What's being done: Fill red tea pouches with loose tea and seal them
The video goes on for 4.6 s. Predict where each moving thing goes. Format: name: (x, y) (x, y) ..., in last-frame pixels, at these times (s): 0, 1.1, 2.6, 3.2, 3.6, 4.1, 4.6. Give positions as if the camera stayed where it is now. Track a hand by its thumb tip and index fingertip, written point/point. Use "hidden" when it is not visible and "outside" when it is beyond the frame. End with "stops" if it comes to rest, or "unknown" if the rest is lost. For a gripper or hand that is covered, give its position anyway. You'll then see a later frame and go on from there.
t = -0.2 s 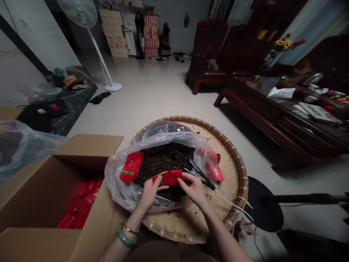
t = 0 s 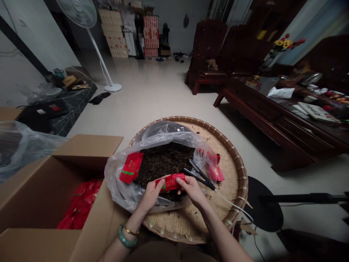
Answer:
red tea pouch with green stripe: (170, 182) (170, 183) (152, 172) (154, 172) (156, 173) (156, 173) (159, 174)
handful of dark loose tea: hidden hidden (173, 167) (173, 172) (173, 173) (172, 174) (179, 173)
left hand: (166, 179)/(172, 177) (168, 188)/(171, 174) (155, 176)/(151, 166) (156, 177)/(152, 167) (158, 178)/(154, 167) (158, 178)/(155, 168) (160, 179)/(157, 168)
right hand: (176, 179)/(170, 181) (175, 180)/(168, 185) (170, 171)/(168, 162) (174, 167)/(173, 164) (176, 166)/(170, 164) (175, 168)/(171, 165) (181, 165)/(177, 162)

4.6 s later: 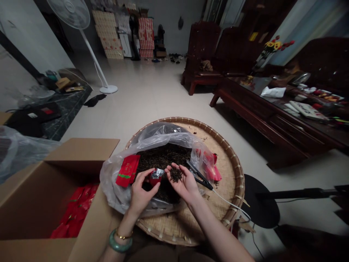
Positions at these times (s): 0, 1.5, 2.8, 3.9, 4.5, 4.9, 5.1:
red tea pouch with green stripe: (156, 177) (155, 173) (148, 177) (152, 177) stops
left hand: (157, 181)/(154, 170) (159, 177)/(153, 166) (152, 176)/(144, 166) (157, 177)/(150, 166) (157, 178)/(151, 167) stops
right hand: (178, 166)/(174, 164) (172, 189)/(168, 176) (160, 187)/(156, 177) (169, 178)/(168, 172) (172, 172)/(172, 171) (175, 170)/(173, 166) (173, 172)/(172, 167)

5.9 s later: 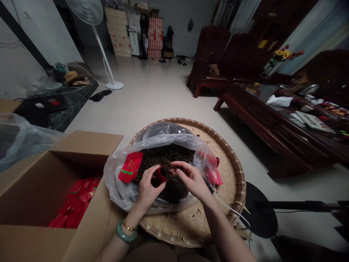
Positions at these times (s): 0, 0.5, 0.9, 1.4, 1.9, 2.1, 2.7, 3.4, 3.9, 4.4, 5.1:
red tea pouch with green stripe: (160, 176) (161, 176) (162, 176) (162, 177) (162, 177) (162, 178) (163, 178) (164, 181) (169, 189) (170, 191) (172, 194)
black handheld heat sealer: (206, 184) (206, 184) (206, 184) (206, 184) (206, 184) (206, 184) (206, 184) (206, 184) (206, 184) (206, 184) (198, 174)
left hand: (163, 179)/(161, 167) (164, 180)/(162, 167) (165, 180)/(163, 167) (165, 180)/(163, 168) (164, 180)/(162, 168) (166, 180)/(164, 169) (165, 181)/(163, 169) (167, 183)/(164, 170) (164, 178)/(164, 179) (176, 187)/(175, 182) (181, 193)/(177, 186)
right hand: (175, 170)/(170, 165) (179, 163)/(173, 159) (179, 167)/(170, 160) (172, 170)/(168, 163) (173, 173)/(164, 168) (168, 178)/(161, 167) (169, 177)/(167, 174) (165, 182)/(162, 176) (174, 181)/(169, 179) (175, 177)/(174, 179) (193, 178)/(195, 166)

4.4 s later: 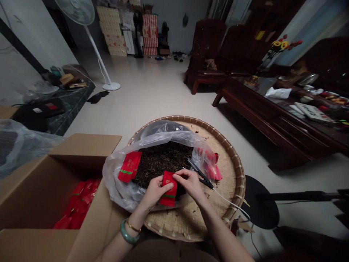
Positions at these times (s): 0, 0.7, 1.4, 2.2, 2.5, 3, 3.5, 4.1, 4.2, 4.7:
black handheld heat sealer: (201, 176) (194, 171) (183, 178) (186, 174) (181, 177) (181, 176) (186, 172) (199, 174) stops
left hand: (174, 184)/(174, 179) (179, 189)/(176, 183) (180, 193)/(177, 189) (180, 193)/(176, 187) (179, 191)/(174, 185) (179, 192)/(176, 185) (178, 191)/(174, 186) (175, 180)/(174, 178) (172, 175)/(173, 176) (162, 168)/(169, 167)
right hand: (173, 175)/(173, 176) (192, 174)/(193, 162) (179, 183)/(175, 176) (183, 179)/(179, 170) (180, 180)/(176, 174) (180, 179)/(176, 175) (184, 174)/(181, 168) (174, 174)/(174, 179) (173, 175)/(173, 180) (173, 181)/(174, 177)

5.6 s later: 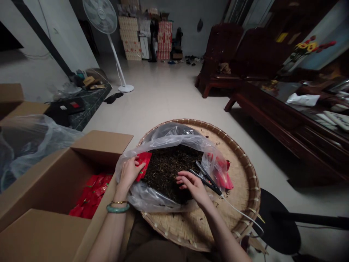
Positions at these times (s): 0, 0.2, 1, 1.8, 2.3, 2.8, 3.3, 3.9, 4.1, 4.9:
red tea pouch with green stripe: (142, 165) (142, 165) (165, 181) (166, 182) (168, 180) (174, 183) (177, 188) (176, 189) (175, 183) (180, 180)
red tea pouch with green stripe: hidden hidden hidden hidden (167, 167) (145, 158) (142, 164) stops
left hand: (144, 162)/(139, 158) (143, 162)/(137, 158) (169, 177)/(169, 173) (171, 180)/(171, 173) (165, 175)/(168, 167) (155, 163)/(152, 156) (178, 182)/(178, 185) (178, 185)/(179, 186) (175, 183)/(174, 182) (173, 179)/(174, 175)
right hand: (181, 177)/(178, 174) (178, 179)/(175, 177) (174, 177)/(170, 166) (174, 176)/(172, 176) (181, 170)/(179, 169) (182, 174)/(180, 168) (185, 178)/(181, 171) (186, 178)/(183, 176) (187, 180)/(182, 178) (186, 182)/(186, 185)

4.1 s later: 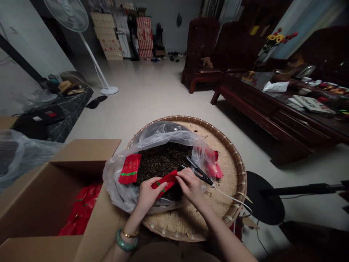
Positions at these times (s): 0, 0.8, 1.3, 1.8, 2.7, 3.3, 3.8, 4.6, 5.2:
red tea pouch with green stripe: (166, 183) (170, 178) (170, 179) (169, 179) (162, 174) (158, 173) (155, 171) (159, 173) (161, 172)
left hand: (166, 183)/(166, 181) (164, 179)/(166, 174) (164, 178)/(166, 175) (159, 174)/(164, 175) (162, 178)/(161, 167) (160, 177)/(157, 167) (159, 175)/(155, 166) (162, 177)/(159, 167) (162, 178)/(159, 167)
right hand: (178, 177)/(172, 176) (176, 180)/(177, 182) (179, 177)/(177, 177) (179, 176)/(170, 179) (179, 185)/(169, 172) (173, 181)/(168, 175) (178, 172)/(174, 162) (181, 165)/(176, 163) (179, 164)/(176, 161)

